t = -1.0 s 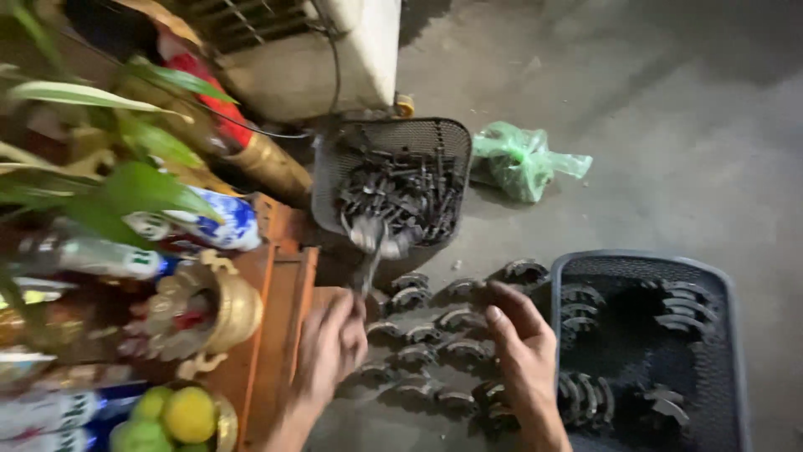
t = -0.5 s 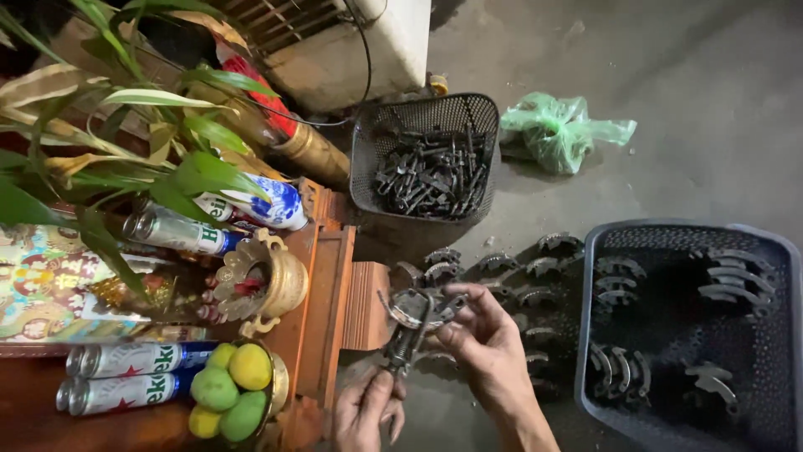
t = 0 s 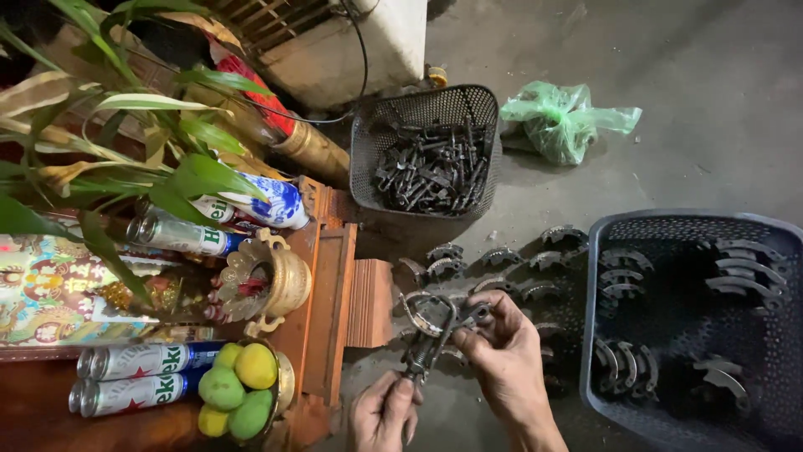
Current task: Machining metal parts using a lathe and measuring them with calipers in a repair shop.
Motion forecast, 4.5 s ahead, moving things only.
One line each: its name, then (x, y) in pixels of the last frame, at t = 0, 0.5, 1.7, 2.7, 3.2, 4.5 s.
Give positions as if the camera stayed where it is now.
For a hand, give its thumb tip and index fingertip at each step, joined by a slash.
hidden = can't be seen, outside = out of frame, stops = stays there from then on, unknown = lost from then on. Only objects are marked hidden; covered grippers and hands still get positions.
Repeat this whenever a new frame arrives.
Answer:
metal clamp assembly with long bolt and curved brackets: (434, 326) (435, 320) (441, 326) (437, 325) (415, 338) (430, 354)
left hand: (403, 382)/(413, 404) (401, 375)/(415, 391) (413, 377)/(415, 401) (409, 352)/(386, 313) (408, 351)/(414, 329) (415, 387)/(409, 367)
right hand: (457, 337)/(468, 305) (453, 328)/(462, 293) (464, 327)/(467, 302) (466, 343)/(482, 314) (444, 359)/(459, 330) (472, 341)/(458, 323)

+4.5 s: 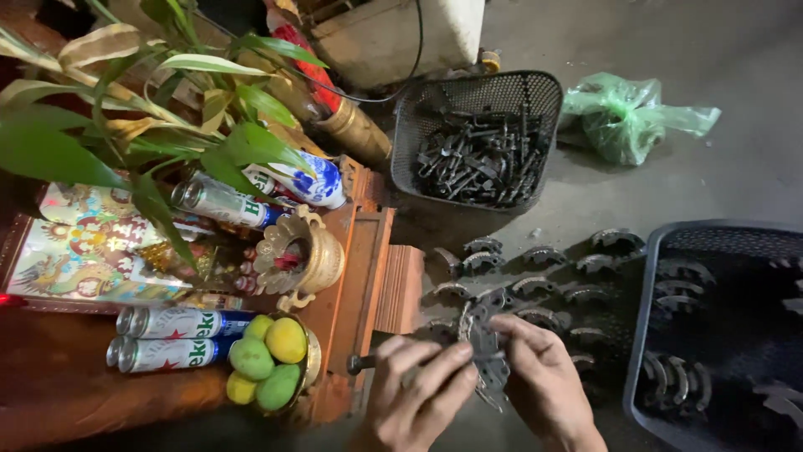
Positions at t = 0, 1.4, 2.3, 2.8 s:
metal clamp assembly with long bolt and curved brackets: (474, 352) (488, 357) (466, 336) (471, 337)
left hand: (464, 385)/(463, 364) (478, 396)/(480, 376) (455, 350)/(452, 322) (456, 354)/(453, 324)
right hand: (515, 343)/(497, 322) (527, 348)/(508, 331) (470, 351)/(468, 330) (472, 355)/(473, 335)

